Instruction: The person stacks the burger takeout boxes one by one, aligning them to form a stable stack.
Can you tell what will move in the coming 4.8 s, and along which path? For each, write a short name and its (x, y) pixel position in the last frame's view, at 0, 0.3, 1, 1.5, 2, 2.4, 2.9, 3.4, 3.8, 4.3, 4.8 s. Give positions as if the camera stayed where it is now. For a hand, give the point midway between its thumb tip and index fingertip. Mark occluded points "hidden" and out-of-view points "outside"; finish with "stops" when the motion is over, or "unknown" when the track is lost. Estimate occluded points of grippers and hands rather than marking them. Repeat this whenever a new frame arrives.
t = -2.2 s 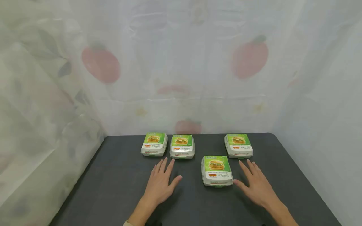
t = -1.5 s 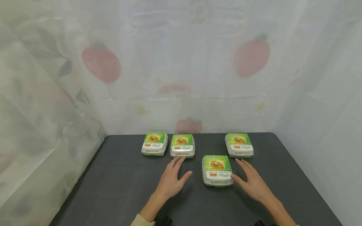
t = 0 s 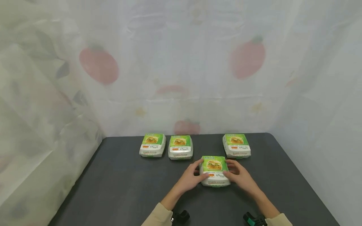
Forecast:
green and white burger box: (214, 171) (214, 171) (204, 172) (197, 176) (196, 179) stops
left hand: (202, 167) (201, 167) (191, 168) (185, 172) stops
right hand: (221, 167) (220, 166) (210, 167) (202, 171) (200, 174) (204, 172) (217, 159) (230, 147) (236, 141) (240, 141) (240, 143)

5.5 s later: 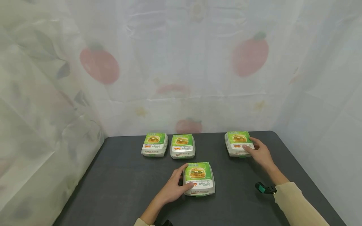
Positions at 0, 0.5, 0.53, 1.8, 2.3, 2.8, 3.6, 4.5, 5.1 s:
green and white burger box: (239, 143) (238, 142) (238, 141) (224, 151) (216, 156) (212, 161) (213, 161) (203, 162) (199, 168)
left hand: (187, 174) (187, 174) (187, 174) (187, 173) (187, 173) (187, 173) (200, 164) (190, 161) (185, 167)
right hand: (244, 141) (244, 140) (245, 140) (230, 150) (222, 154) (218, 159) (218, 159) (211, 165) (207, 169)

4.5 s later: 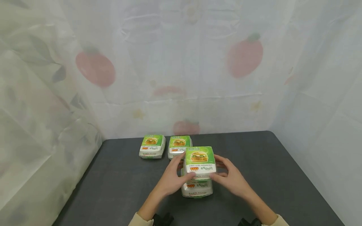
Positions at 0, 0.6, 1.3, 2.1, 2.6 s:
green and white burger box: (200, 163) (196, 169) stops
left hand: (187, 162) (182, 168) (183, 170) (177, 164) (167, 148)

